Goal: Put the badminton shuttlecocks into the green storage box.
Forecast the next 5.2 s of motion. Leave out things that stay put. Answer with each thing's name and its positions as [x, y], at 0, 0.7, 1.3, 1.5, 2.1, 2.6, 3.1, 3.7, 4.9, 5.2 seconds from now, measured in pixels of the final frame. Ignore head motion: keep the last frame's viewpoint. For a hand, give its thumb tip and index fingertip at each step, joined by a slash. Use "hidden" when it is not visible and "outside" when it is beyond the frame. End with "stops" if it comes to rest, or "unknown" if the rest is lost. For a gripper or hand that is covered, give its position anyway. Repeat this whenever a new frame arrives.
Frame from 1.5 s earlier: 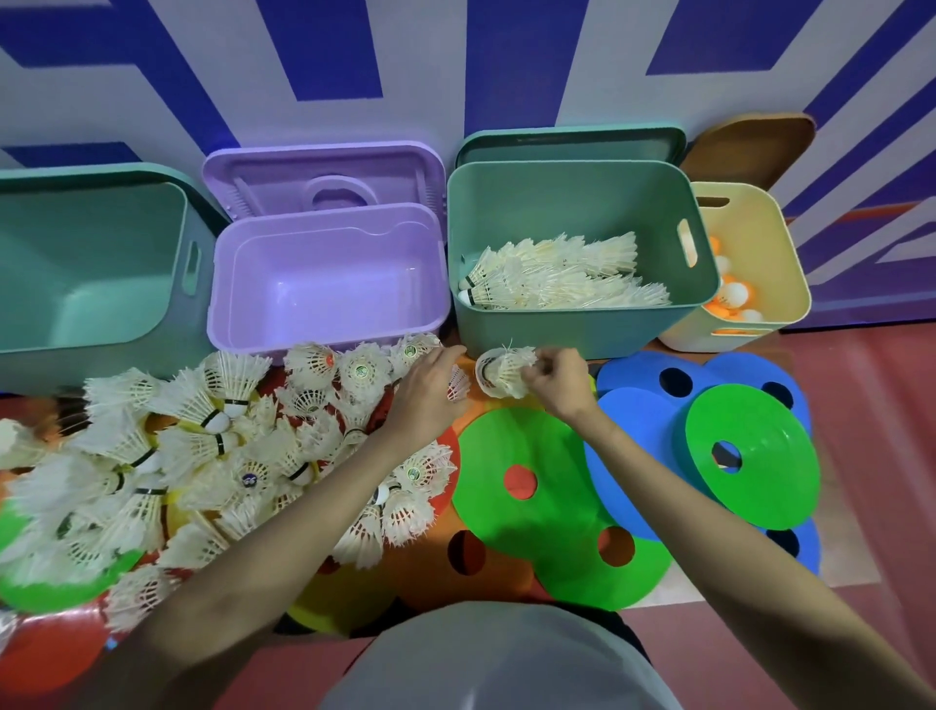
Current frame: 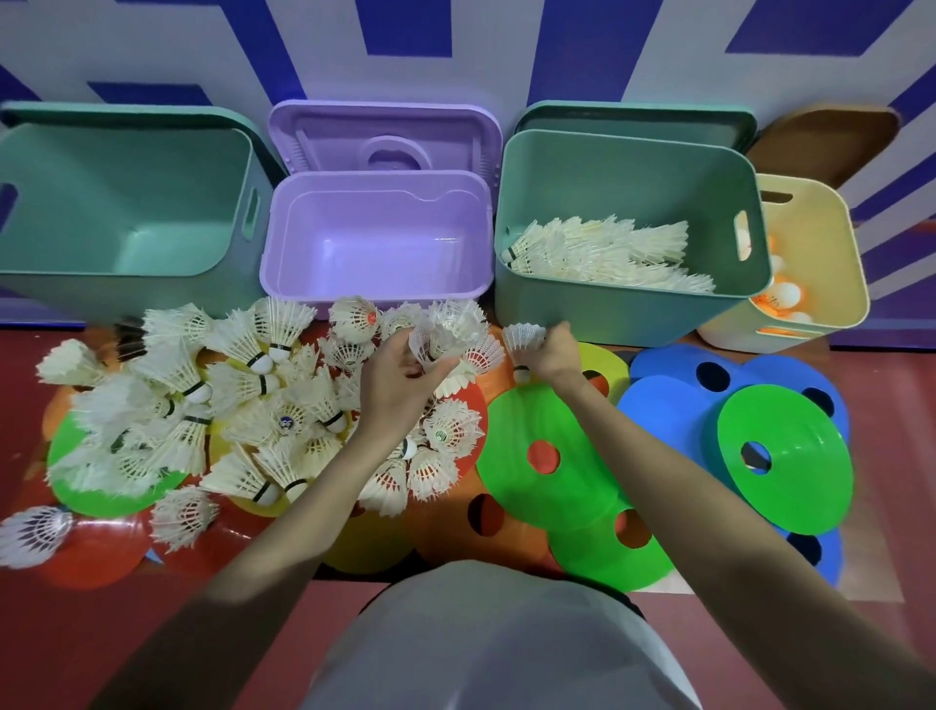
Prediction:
stack of white shuttlecocks: [429, 345] [444, 343] [419, 325] [418, 324] [418, 332] [396, 340] [416, 345] [411, 332] [494, 304] [594, 266]
white plastic shuttlecock: [522, 348] [476, 304] hidden hidden hidden hidden hidden hidden hidden hidden
white shuttlecock with blue band: hidden hidden [477, 356] [476, 354] [479, 357] [489, 339] [498, 297] [430, 316] [513, 295] hidden
white feather shuttlecock: hidden hidden hidden hidden hidden hidden [495, 350] [509, 342] [620, 256] [640, 250]
left hand: [463, 354]/[438, 350] [468, 368]/[440, 330] [427, 354]/[399, 325] [426, 356]/[400, 327] [423, 364]/[394, 335] [406, 369]/[380, 340] [418, 374]/[393, 339] [415, 370]/[394, 343] [480, 335]/[457, 303] [542, 305]/[530, 269]
right hand: [519, 354]/[548, 338] [484, 334]/[482, 340] [494, 369]/[493, 345] [489, 377]/[485, 366] [499, 375]/[495, 351] [509, 350]/[507, 349] [528, 323]/[523, 325] [526, 335]/[519, 316] [642, 285]/[642, 288] [642, 276]/[637, 282]

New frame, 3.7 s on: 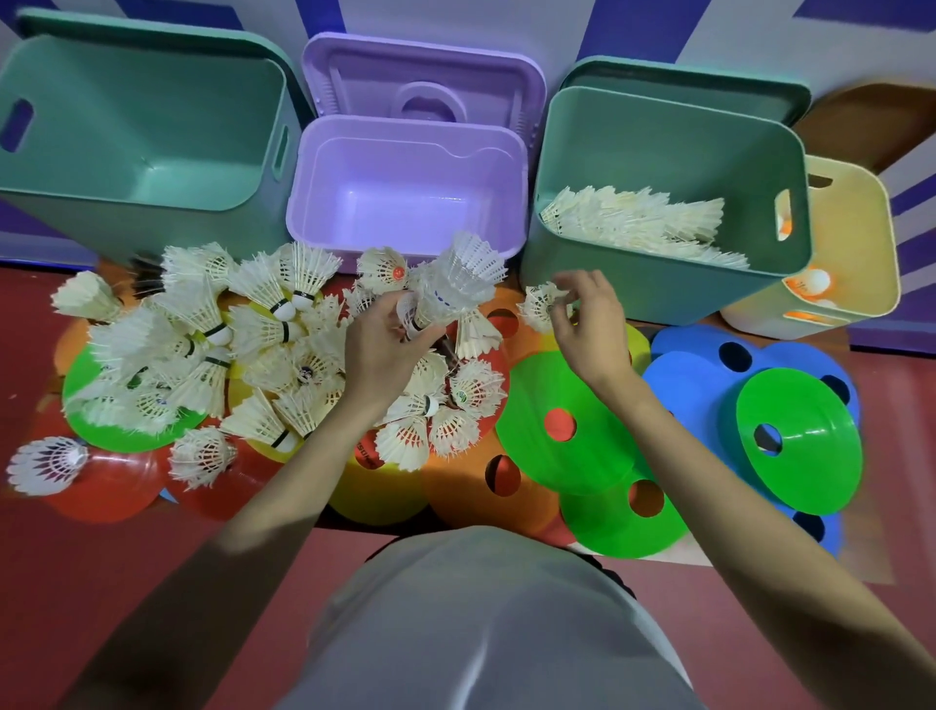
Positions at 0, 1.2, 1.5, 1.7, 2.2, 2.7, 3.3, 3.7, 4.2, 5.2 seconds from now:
stack of white shuttlecocks: [450, 284] [533, 262] [636, 230] [723, 184] [774, 194] [724, 208] [704, 214] [698, 214] [691, 220] [679, 231]
white shuttlecock with blue band: [468, 271] [554, 255] hidden hidden hidden hidden hidden hidden hidden hidden
white feather shuttlecock: [543, 305] [678, 217] [694, 215] hidden hidden hidden hidden hidden hidden hidden
left hand: [449, 324]/[428, 296] [518, 294]/[495, 260] [585, 267]/[575, 230] [664, 216]/[651, 183] [711, 228]/[712, 205] [686, 237]/[678, 211] [665, 229]/[669, 202] [675, 230]/[684, 183] [658, 229]/[651, 219] [448, 357]/[457, 331]
right hand: [561, 299]/[554, 279] [698, 249]/[696, 253] [693, 242]/[685, 249] [781, 198]/[765, 207] [819, 202]/[803, 208] [785, 214]/[789, 157] [765, 215]/[751, 202] [740, 227]/[733, 217] [732, 232]/[727, 224] [497, 392]/[490, 363]

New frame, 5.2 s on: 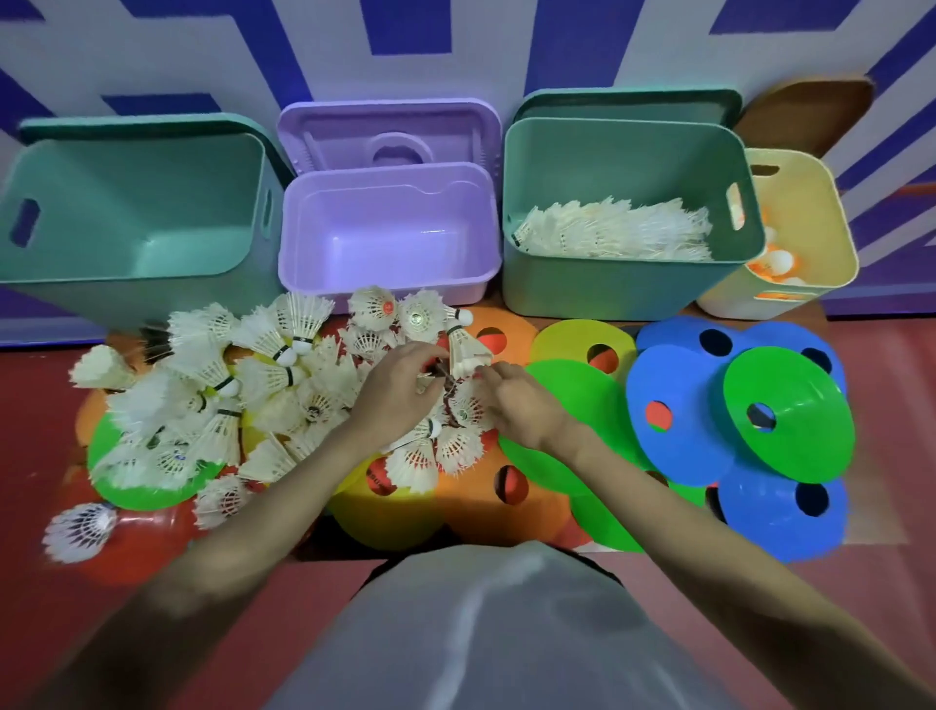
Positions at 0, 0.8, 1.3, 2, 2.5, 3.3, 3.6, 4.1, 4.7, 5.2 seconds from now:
stack of white shuttlecocks: [430, 386] [410, 368] [364, 355] [373, 367] [346, 373] [360, 378] [371, 375] [357, 368] [360, 365] [372, 378]
white feather shuttlecock: [471, 403] [443, 357] hidden hidden hidden hidden hidden hidden hidden hidden
white feather shuttlecock: hidden hidden [421, 392] [398, 365] hidden hidden hidden hidden hidden hidden
white feather shuttlecock: hidden hidden [385, 429] [385, 429] [382, 431] [367, 353] [356, 367] hidden hidden hidden
white feather shuttlecock: [412, 463] [412, 463] [412, 463] [412, 463] [412, 463] [412, 463] [412, 463] [411, 460] [404, 345] [375, 375]
left hand: [441, 379]/[447, 354] [426, 385]/[421, 338] [369, 386]/[336, 350] [382, 394]/[363, 359] [348, 406]/[321, 377] [367, 413]/[342, 390] [376, 418]/[355, 391] [356, 417]/[327, 396] [347, 408]/[330, 377] [359, 415]/[345, 380]
right hand: [493, 406]/[484, 379] [469, 355]/[465, 364] [436, 383]/[437, 372] [411, 352]/[425, 374] [418, 423]/[393, 405] [405, 365]/[408, 371] [390, 387]/[402, 365] [419, 444]/[434, 437] [446, 333]/[441, 338] [404, 345]/[405, 349]

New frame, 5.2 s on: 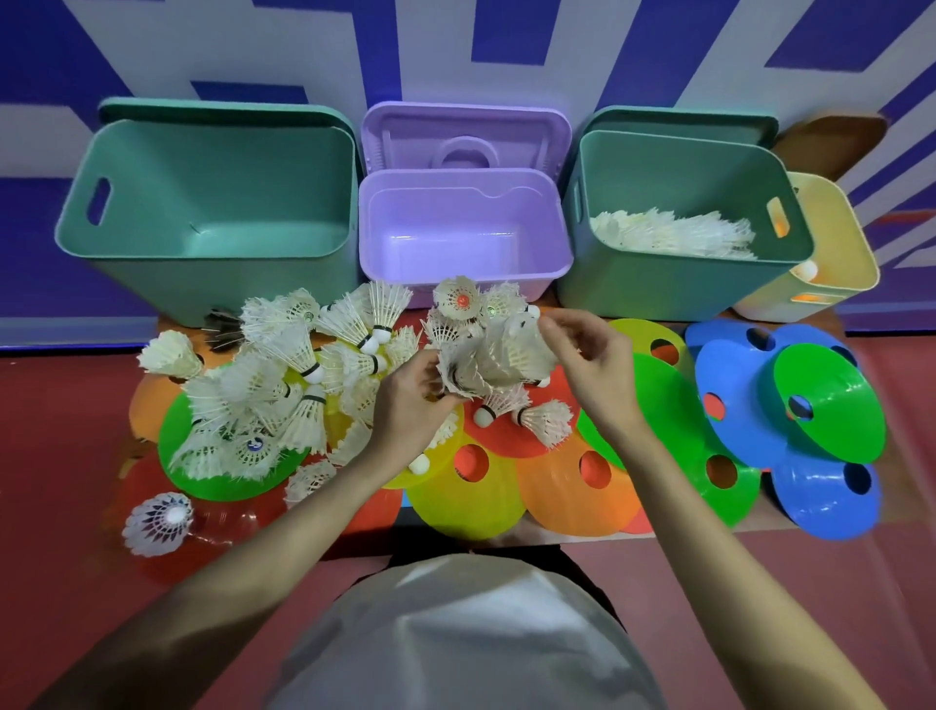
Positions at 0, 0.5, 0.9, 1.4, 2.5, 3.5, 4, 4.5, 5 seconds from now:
stack of white shuttlecocks: [490, 357] [499, 349] [526, 324] [631, 246] [646, 188] [635, 206] stops
white feather shuttlecock: [547, 422] [544, 410] [631, 346] [798, 199] hidden hidden hidden hidden hidden
white feather shuttlecock: [543, 341] [543, 341] [543, 341] [543, 341] [543, 341] [543, 341] [543, 341] [549, 333] [570, 291]
left hand: [473, 394]/[458, 361] [469, 389]/[453, 356] [499, 363]/[477, 325] [582, 266]/[573, 238] [592, 183]/[595, 173] [602, 167]/[603, 156] [489, 293]/[495, 284] [499, 288]/[486, 288] [508, 278]/[503, 291]
right hand: [544, 320]/[539, 325] [527, 414]/[558, 392] [637, 347]/[656, 324] [797, 233]/[827, 211] [679, 184]/[688, 175] [658, 200]/[666, 168] [567, 317]/[556, 293] [566, 321]/[561, 322] [590, 279]/[588, 275]

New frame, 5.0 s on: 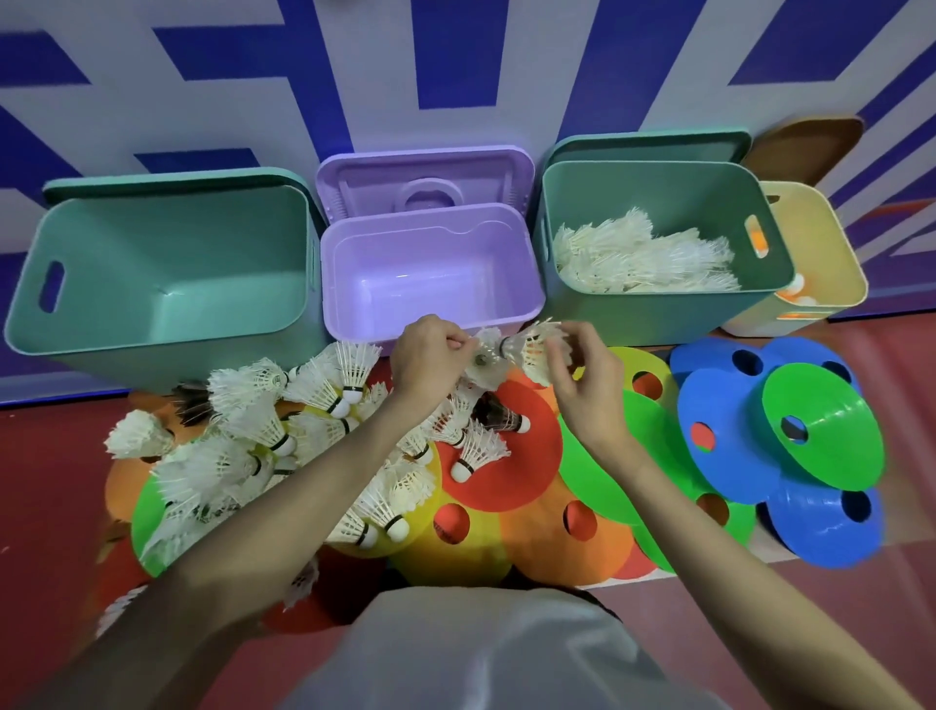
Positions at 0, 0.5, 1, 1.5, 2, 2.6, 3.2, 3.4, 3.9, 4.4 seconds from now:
stack of white shuttlecocks: [486, 362] [465, 386] [428, 382] [368, 379] [355, 377] [370, 389] [342, 378] [343, 373] [354, 373] [346, 371]
white feather shuttlecock: [535, 348] [490, 376] hidden hidden hidden hidden hidden hidden hidden hidden
white feather shuttlecock: hidden hidden hidden [443, 418] [457, 359] [381, 370] hidden hidden hidden hidden
white feather shuttlecock: hidden hidden hidden hidden [405, 367] [408, 363] [411, 360] [411, 357] [389, 320] [352, 349]
left hand: [473, 335]/[469, 347] [460, 363]/[451, 385] [435, 421]/[403, 375] [386, 415]/[348, 378] [372, 418]/[332, 381] [382, 434]/[346, 393] [356, 425]/[313, 391] [356, 420]/[314, 384] [366, 422]/[327, 385] [366, 421]/[326, 385]
right hand: [552, 339]/[551, 333] [494, 371]/[487, 361] [457, 357]/[440, 350] [458, 431]/[453, 427] [469, 376]/[467, 379] [400, 386]/[405, 386] [440, 402]/[404, 373] [432, 386]/[427, 383] [407, 337]/[412, 335] [373, 361]/[373, 358]

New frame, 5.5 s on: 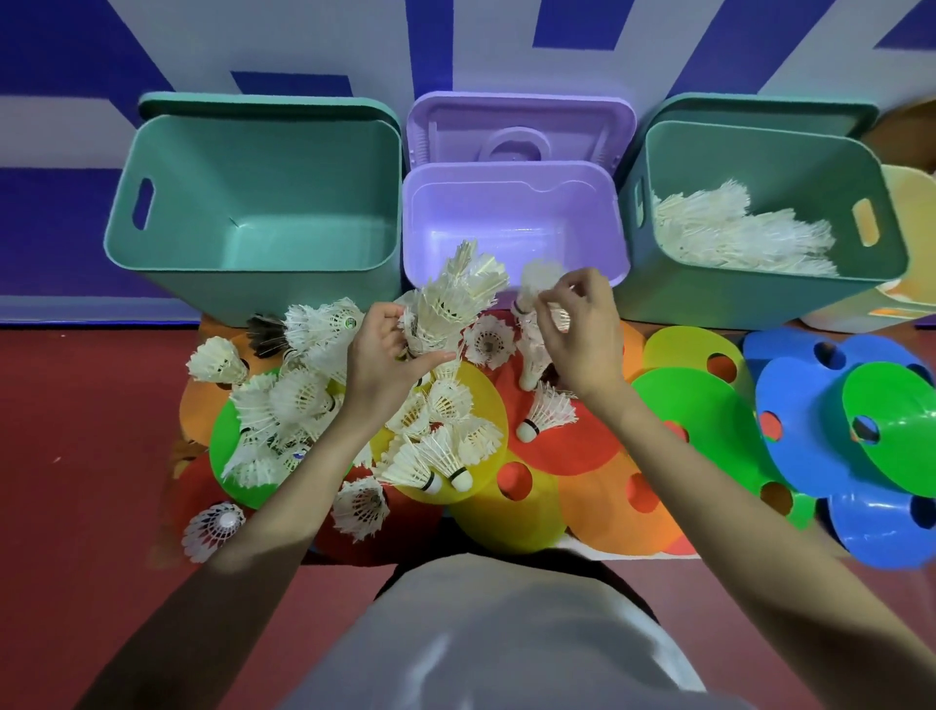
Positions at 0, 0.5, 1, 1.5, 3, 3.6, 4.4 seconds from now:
stack of white shuttlecocks: [452, 299] [577, 269] [780, 204] [871, 155] [773, 194] [746, 203] [746, 203]
white feather shuttlecock: [538, 285] [659, 241] hidden hidden hidden hidden hidden
black feather shuttlecock: hidden [570, 384] [570, 384] [570, 384] [570, 384] [570, 384] [592, 376]
left hand: [455, 356]/[411, 316] [556, 329]/[519, 279] [762, 247]/[742, 196] [827, 189]/[835, 152] [742, 206]/[743, 178] [571, 368]/[567, 345] [555, 427]/[538, 403]
right hand: [543, 300]/[544, 305] [684, 260]/[679, 259] [893, 210]/[873, 212] outside [801, 226]/[804, 208] [642, 379]/[630, 338] [612, 395]/[597, 333]

